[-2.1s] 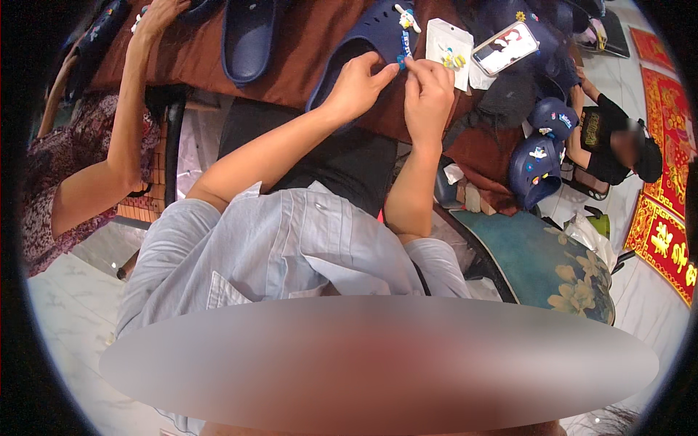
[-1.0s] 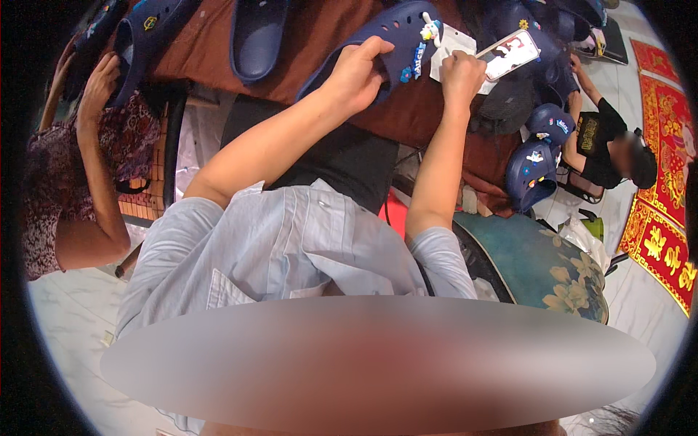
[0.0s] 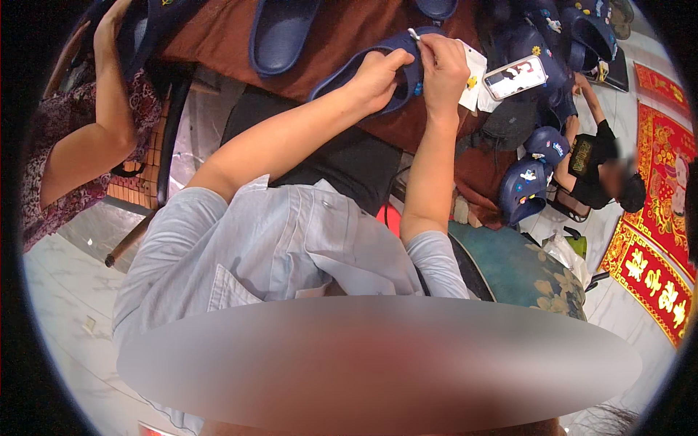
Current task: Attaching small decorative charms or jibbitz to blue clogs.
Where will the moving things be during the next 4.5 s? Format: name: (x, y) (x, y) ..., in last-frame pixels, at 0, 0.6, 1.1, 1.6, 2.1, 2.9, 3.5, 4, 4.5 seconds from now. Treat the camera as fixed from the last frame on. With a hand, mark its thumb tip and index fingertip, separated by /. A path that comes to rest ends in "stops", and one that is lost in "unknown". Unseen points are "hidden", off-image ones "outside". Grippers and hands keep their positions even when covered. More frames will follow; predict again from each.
navy blue clog: (373, 68) (376, 67) (379, 66) (385, 65) stops
right hand: (425, 44)/(428, 40) (419, 55)/(417, 42) (415, 51)/(417, 39) (465, 71)/(469, 59) (500, 92)/(503, 70) (493, 105)/(504, 92) (493, 102)/(510, 93) (494, 100)/(511, 94) (490, 111)/(507, 101)

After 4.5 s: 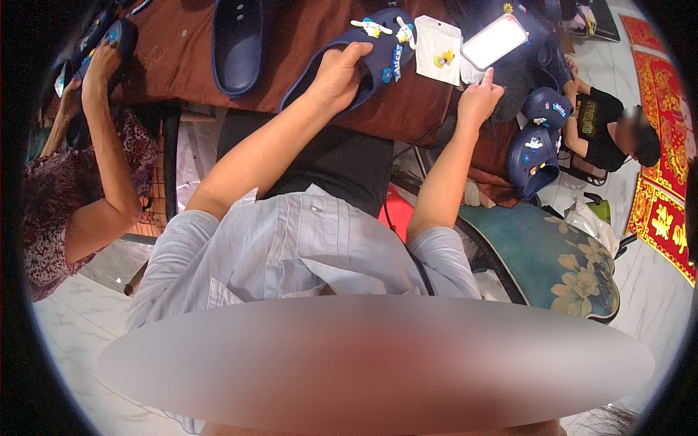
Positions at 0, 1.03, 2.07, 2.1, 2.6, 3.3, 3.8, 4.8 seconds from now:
right hand: (479, 84)/(494, 71) (547, 388)/(529, 360) (537, 380)/(519, 362) (537, 380)/(519, 361) (537, 370)/(519, 356) (535, 364)/(522, 356) (567, 291)/(541, 259) (527, 138)/(495, 125)

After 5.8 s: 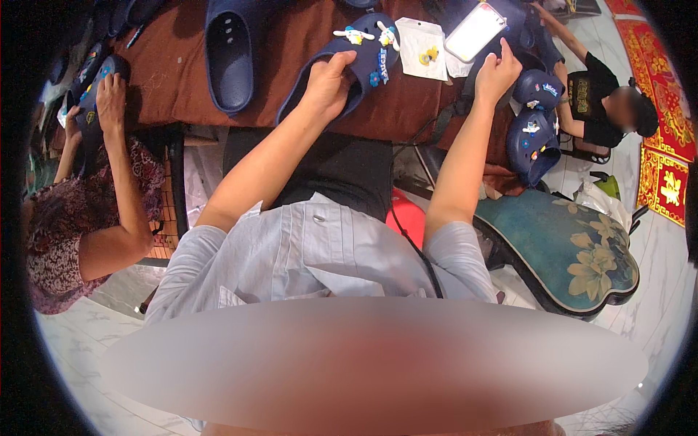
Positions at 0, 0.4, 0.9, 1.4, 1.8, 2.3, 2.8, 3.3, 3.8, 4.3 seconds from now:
right hand: (493, 56)/(502, 42) (489, 42)/(498, 22) (491, 45)/(501, 27) (490, 44)/(500, 26) (484, 53)/(494, 37) (475, 57)/(489, 44) stops

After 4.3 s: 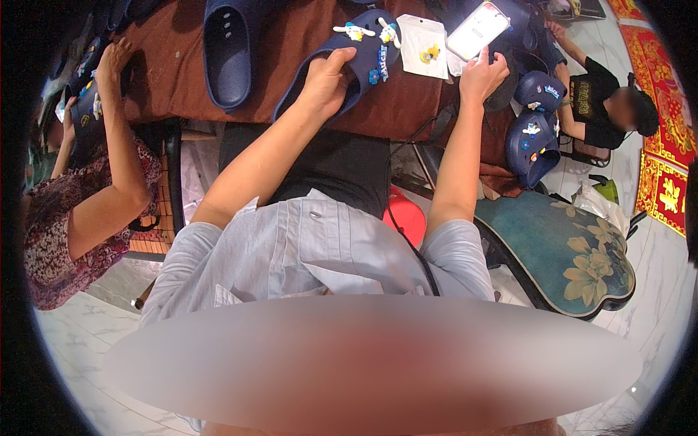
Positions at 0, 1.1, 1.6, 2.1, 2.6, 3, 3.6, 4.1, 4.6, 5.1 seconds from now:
round yellow charm: hidden hidden hidden hidden hidden (435, 54) (428, 68) (442, 71) (432, 71) (445, 72)

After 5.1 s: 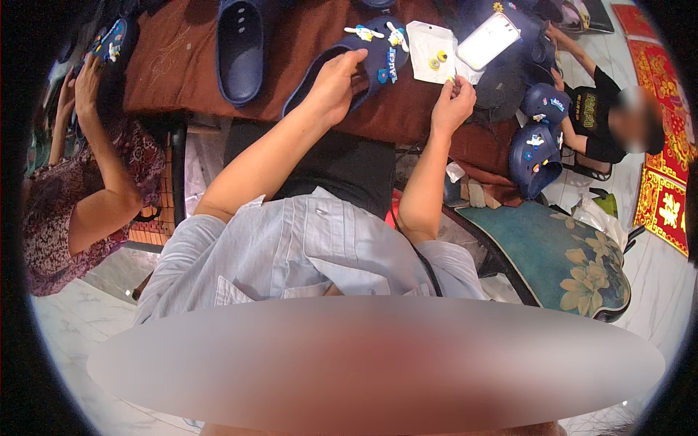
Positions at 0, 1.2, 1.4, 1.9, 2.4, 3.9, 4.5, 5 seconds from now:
navy blue clog: (352, 64) (345, 79) stops
navy blue clog: (243, 44) (251, 16) (256, 14) (276, 32) (276, 38) stops
round yellow charm: (454, 80) (414, 26) outside outside outside outside stops
left hand: (362, 52)/(368, 56) (246, 19)/(260, 17) outside (307, 22)/(322, 25) (316, 27)/(327, 30) (315, 32)/(315, 34) (309, 33)/(311, 30) (307, 33)/(310, 32)
right hand: (449, 83)/(456, 78) (415, 32)/(418, 20) outside outside outside (415, 20)/(414, 4) (501, 51)/(512, 34) (505, 58)/(517, 41)

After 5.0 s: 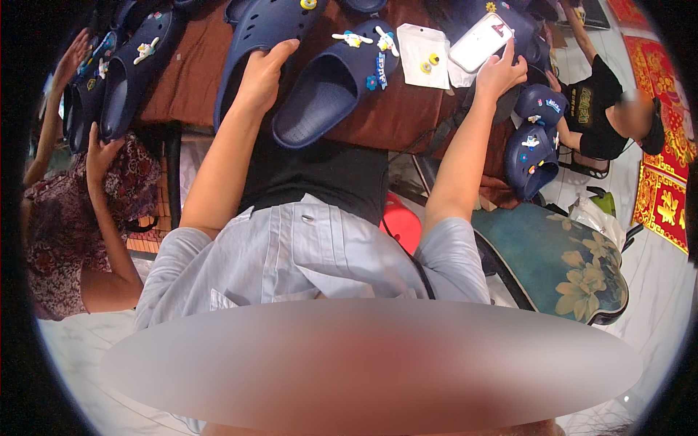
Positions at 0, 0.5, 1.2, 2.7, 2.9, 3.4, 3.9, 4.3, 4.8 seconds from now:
left hand: (295, 41)/(299, 39) (295, 40)/(299, 37) (281, 40)/(289, 36) (273, 38)/(282, 36) stops
right hand: (499, 59)/(511, 41) (480, 73)/(492, 58) (462, 76)/(475, 62) (460, 77)/(470, 65) (459, 77)/(467, 66) (458, 76)/(465, 66) (459, 77)/(465, 67) (458, 76)/(466, 66) (458, 74)/(473, 59)

